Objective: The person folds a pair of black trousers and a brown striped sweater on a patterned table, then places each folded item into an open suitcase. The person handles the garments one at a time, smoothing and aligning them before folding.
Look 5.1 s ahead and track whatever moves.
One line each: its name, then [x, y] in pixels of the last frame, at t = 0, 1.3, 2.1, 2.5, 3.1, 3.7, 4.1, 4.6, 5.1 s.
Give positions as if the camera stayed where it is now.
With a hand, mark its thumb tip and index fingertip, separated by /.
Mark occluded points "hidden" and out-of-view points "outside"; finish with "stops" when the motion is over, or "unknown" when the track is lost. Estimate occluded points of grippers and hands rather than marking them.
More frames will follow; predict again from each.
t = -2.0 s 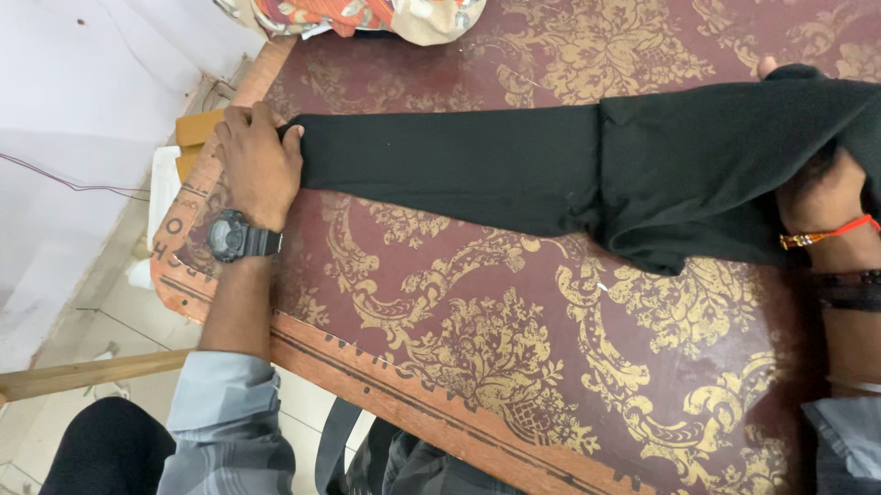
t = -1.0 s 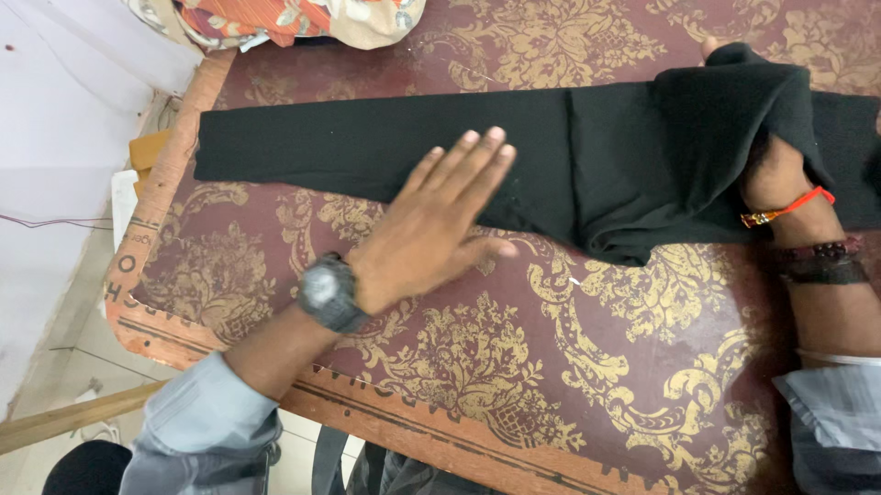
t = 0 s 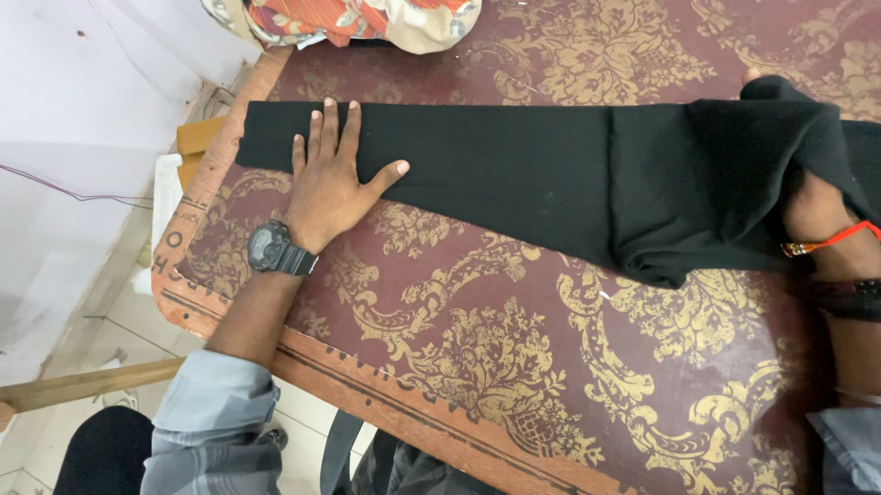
black trousers: [578, 179] [571, 171] [585, 182] [580, 184] [568, 184] [560, 190] [553, 185] [561, 184] [540, 183]
left hand: [403, 168]/[351, 107] [824, 198]/[816, 193] [290, 135]/[279, 120] [415, 150]/[398, 103] [281, 114]/[259, 89] [266, 78]/[261, 71] [245, 119]/[226, 108] [235, 93]/[225, 76] [240, 120]/[223, 105]
right hand: [798, 117]/[757, 97] [715, 207]/[721, 165] [651, 203]/[677, 120] [655, 204]/[686, 119] [651, 201]/[681, 121] [649, 205]/[675, 124] [647, 206]/[674, 126] [652, 206]/[680, 125] [738, 155]/[746, 115]

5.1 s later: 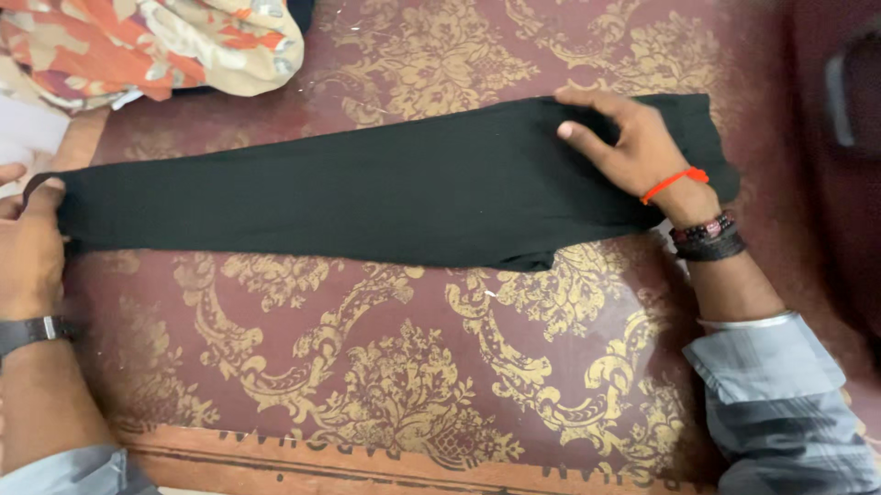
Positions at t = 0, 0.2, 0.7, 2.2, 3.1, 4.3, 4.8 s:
black trousers: [413, 190] [410, 191] [410, 193] [417, 193] [420, 185] [439, 187] [434, 183]
left hand: [54, 189]/[27, 175] [51, 201]/[42, 200] [49, 197]/[27, 196] [538, 280]/[545, 273] [565, 162]/[561, 129] [592, 196]/[599, 148] [585, 209]/[601, 158]
right hand: [568, 132]/[567, 96] [655, 93]/[655, 68] [698, 80]/[711, 71] [644, 204]/[648, 144] [684, 177]/[722, 117] [715, 176]/[733, 183] [642, 199]/[641, 140]

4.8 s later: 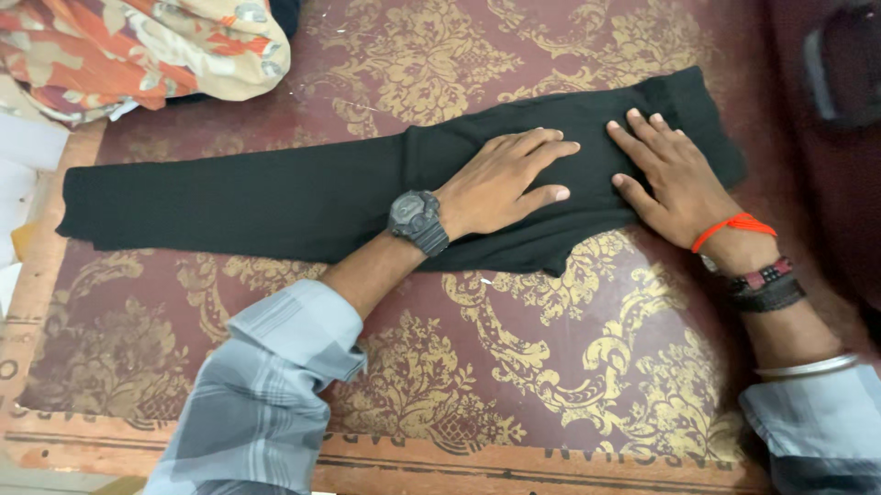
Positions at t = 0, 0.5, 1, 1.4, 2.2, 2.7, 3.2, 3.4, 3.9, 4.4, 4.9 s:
black trousers: [413, 179] [431, 198] [452, 201] [463, 195] [541, 175] [562, 164] [581, 165] [582, 167] [595, 164] [577, 203] [575, 202]
left hand: [562, 195]/[574, 143] [263, 200]/[212, 144] [141, 210]/[81, 213] [204, 153]/[148, 132] [430, 248]/[431, 190] [408, 235]/[426, 182] [449, 223]/[460, 183] [461, 217]/[479, 182] [463, 239]/[491, 195] [468, 224]/[467, 195] [472, 191]/[466, 166]
right hand: [617, 181]/[612, 124] [619, 162]/[641, 98] [619, 167]/[646, 110] [628, 138]/[568, 131] [574, 168]/[574, 161] [631, 135]/[635, 128] [682, 117]/[691, 125] [684, 112]/[689, 103] [714, 113]/[750, 91] [672, 125]/[690, 110] [691, 119]/[700, 114]

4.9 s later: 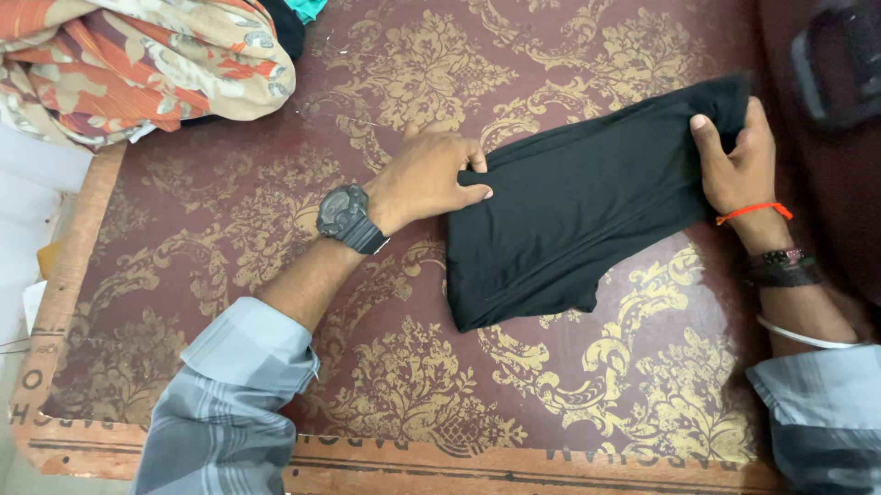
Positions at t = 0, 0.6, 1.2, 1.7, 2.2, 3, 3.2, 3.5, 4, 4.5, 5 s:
black trousers: [585, 206] [582, 205] [557, 197] [555, 195] [554, 197] [554, 198] [553, 201] [556, 202] [562, 197] [558, 206] [545, 206]
left hand: [483, 196]/[477, 171] [488, 187]/[485, 169] [426, 193]/[400, 179] [495, 272]/[479, 193] [479, 228]/[466, 170] [478, 252]/[453, 172] [478, 252]/[453, 173] [477, 252]/[452, 173] [551, 276]/[538, 187] [477, 231]/[429, 163] [402, 190]/[388, 184]
right hand: [701, 123]/[711, 118] [685, 128]/[707, 127] [677, 134]/[713, 113] [580, 190]/[570, 134] [594, 176]/[596, 114] [560, 304]/[558, 284] [588, 320]/[585, 297] [580, 333]/[577, 316] [625, 222]/[616, 157] [631, 235]/[620, 159] [516, 326]/[505, 241]

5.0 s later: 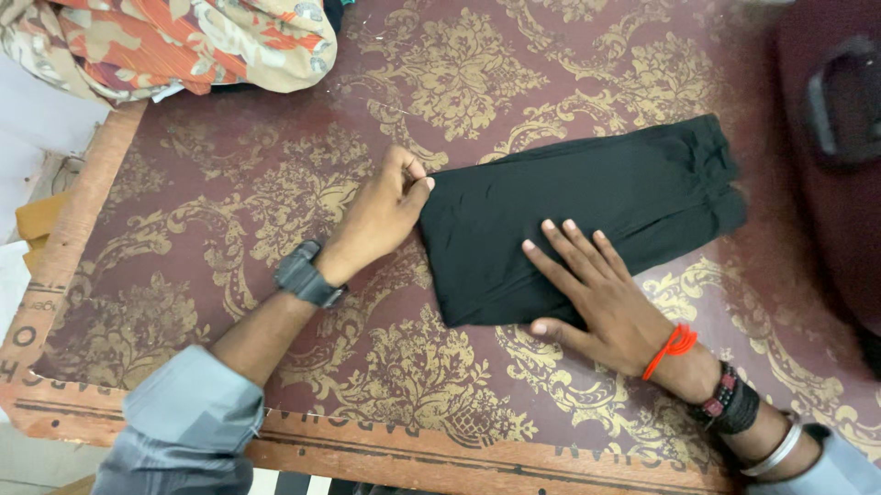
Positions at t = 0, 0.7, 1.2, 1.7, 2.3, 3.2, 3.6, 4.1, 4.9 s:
black trousers: [571, 213] [557, 231] [549, 252] [597, 228] [602, 232] [601, 233] [691, 175] [585, 247] [594, 238]
left hand: [429, 184]/[416, 177] [462, 184]/[488, 184] [511, 175]/[513, 165] [587, 135]/[593, 119] [617, 212]/[642, 147] [596, 170]/[583, 148] [631, 155]/[646, 120] [557, 232]/[557, 203] [557, 196]/[534, 167]
right hand: [534, 327]/[530, 243] [497, 352]/[468, 289] [595, 274]/[574, 257] [679, 214]/[670, 222] [579, 283]/[638, 196] [662, 218]/[692, 192] [748, 203]/[823, 151] [648, 274]/[653, 239] [663, 226]/[673, 213]

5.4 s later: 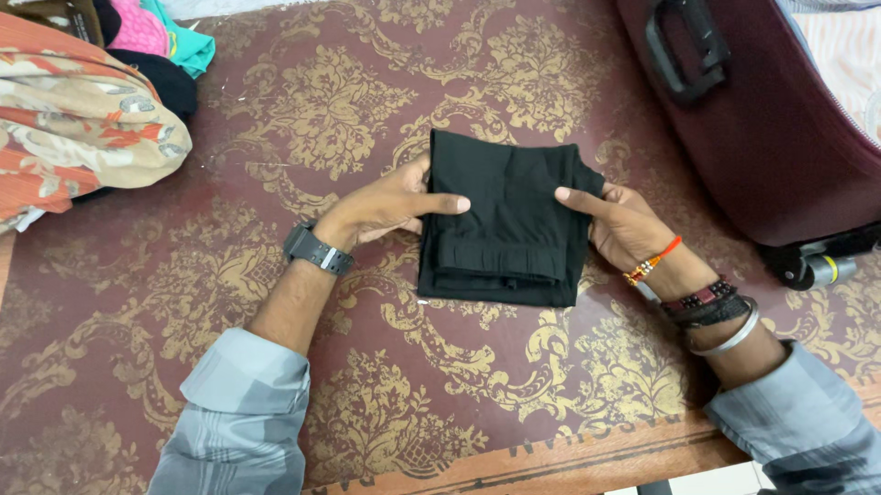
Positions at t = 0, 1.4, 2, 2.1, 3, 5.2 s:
black trousers: [505, 220] outside outside outside outside hidden
left hand: [462, 203]/[464, 156] outside outside outside [840, 101]/[814, 47] [116, 156]/outside
right hand: [565, 196]/[555, 185] outside outside unknown

